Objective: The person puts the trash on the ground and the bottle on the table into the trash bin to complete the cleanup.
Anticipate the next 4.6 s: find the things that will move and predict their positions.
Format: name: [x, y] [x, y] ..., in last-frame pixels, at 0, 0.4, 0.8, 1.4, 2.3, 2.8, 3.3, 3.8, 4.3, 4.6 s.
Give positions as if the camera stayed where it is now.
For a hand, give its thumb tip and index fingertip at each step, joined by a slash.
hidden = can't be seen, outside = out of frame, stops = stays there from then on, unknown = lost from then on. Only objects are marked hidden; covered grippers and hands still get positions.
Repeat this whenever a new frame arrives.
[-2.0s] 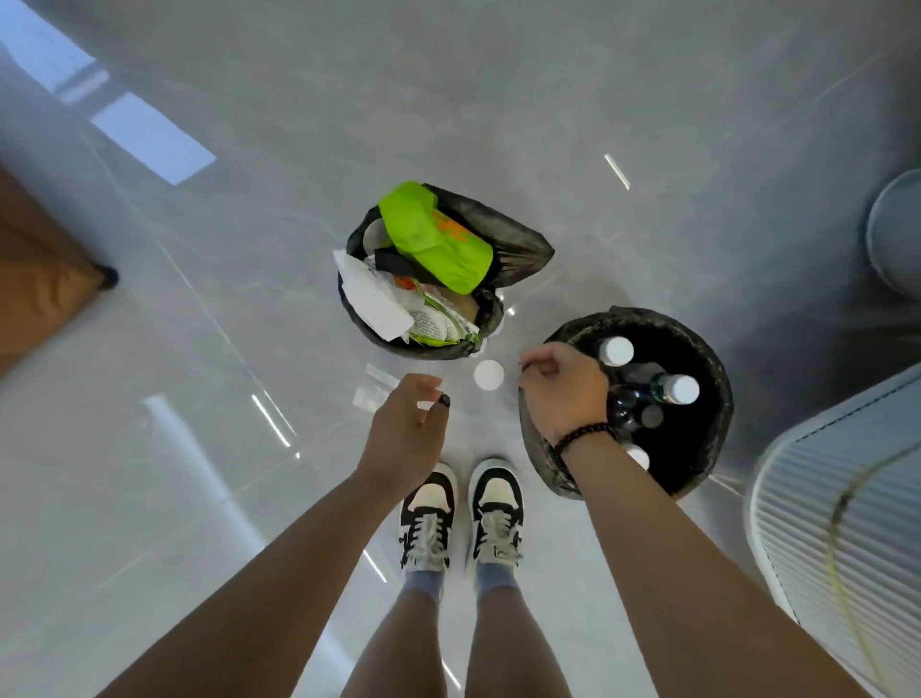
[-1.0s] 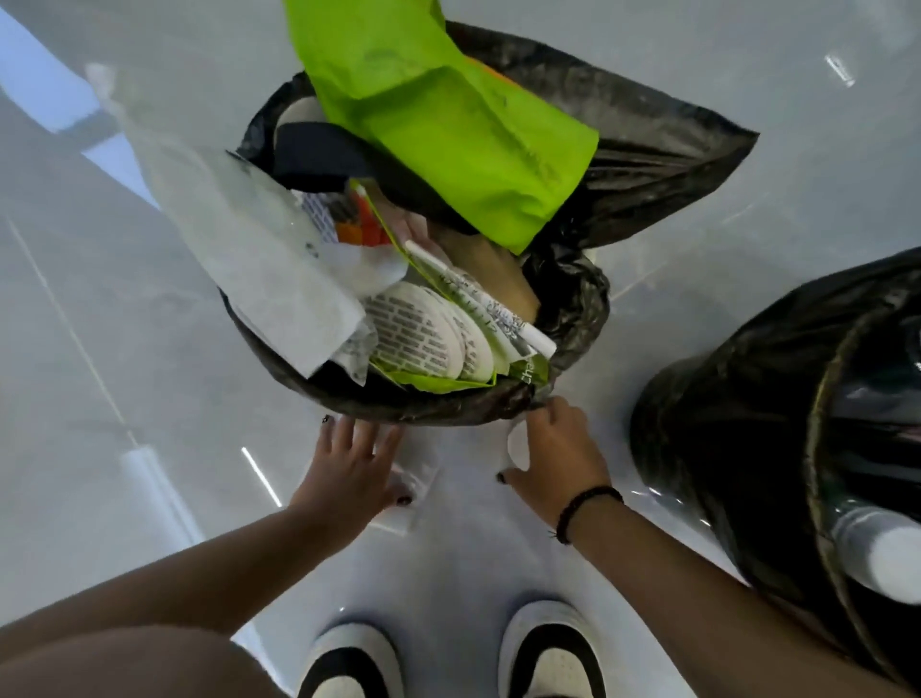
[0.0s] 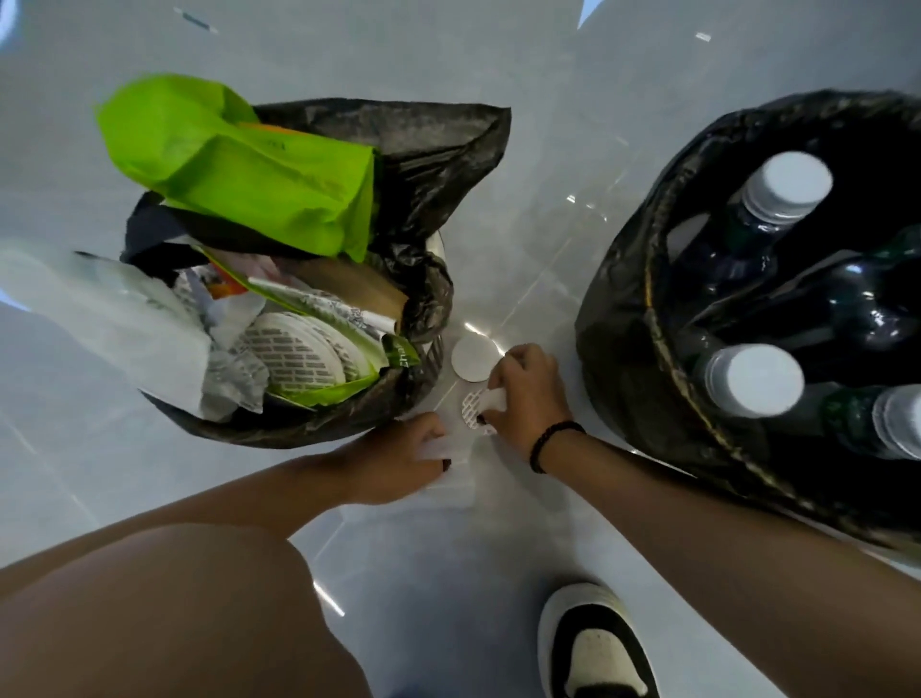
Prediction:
small lined trash bin with wrappers: [295, 288] [295, 288] [295, 288] [295, 288] [295, 288] [295, 288] [295, 288] [295, 288] [311, 209] [394, 171]
small clear plastic bag: [449, 475] [356, 464] outside outside outside outside outside outside outside outside
round white seal with printed text: [478, 410] [467, 409] [451, 407] [185, 164] outside [160, 181] [138, 191] hidden hidden hidden
plain round white seal: [475, 357] [467, 354] [460, 351] [129, 13] outside [160, 145] [120, 168] [221, 237] [277, 222] [367, 187]
left hand: [449, 461]/[444, 446] [415, 509]/[418, 447] [318, 477]/[327, 448] [187, 379]/[205, 382] [193, 158]/[98, 162] [168, 229]/[145, 282] [115, 205]/[107, 219] [239, 249]/[205, 292] [286, 227]/[250, 274] [367, 200]/[358, 257]
right hand: [483, 413]/[493, 382] [476, 380]/[469, 355] [429, 376]/[423, 345] [228, 116]/[148, 96] outside [187, 169]/[227, 128] [199, 150]/[179, 144] [252, 244]/[290, 218] [269, 46]/[320, 99] outside

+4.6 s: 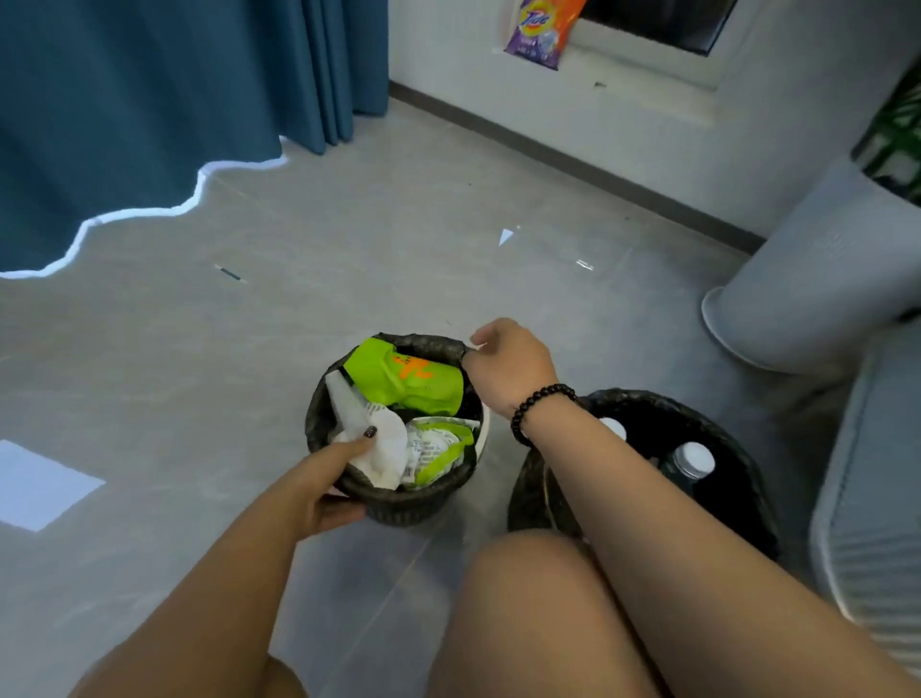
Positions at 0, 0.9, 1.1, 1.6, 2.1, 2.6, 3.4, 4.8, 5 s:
small lined trash bin with wrappers: [399, 425] [508, 365] [474, 364] [353, 271] hidden hidden outside outside outside
large lined trash bin with bottles: [662, 482] [646, 528] [627, 543] [497, 626] [764, 274] hidden outside [593, 80] [590, 103]
small clear plastic bag: [347, 407] [421, 394] [388, 420] [226, 408] outside hidden outside [475, 42] [481, 67]
left hand: [380, 439]/[366, 470] [460, 442]/[461, 435] [436, 458]/[436, 451] [303, 456]/[316, 441] outside unknown
right hand: [469, 353]/[469, 341] [638, 417]/[620, 410] [647, 440]/[625, 441] [641, 677]/[591, 627] outside/[897, 399] unknown

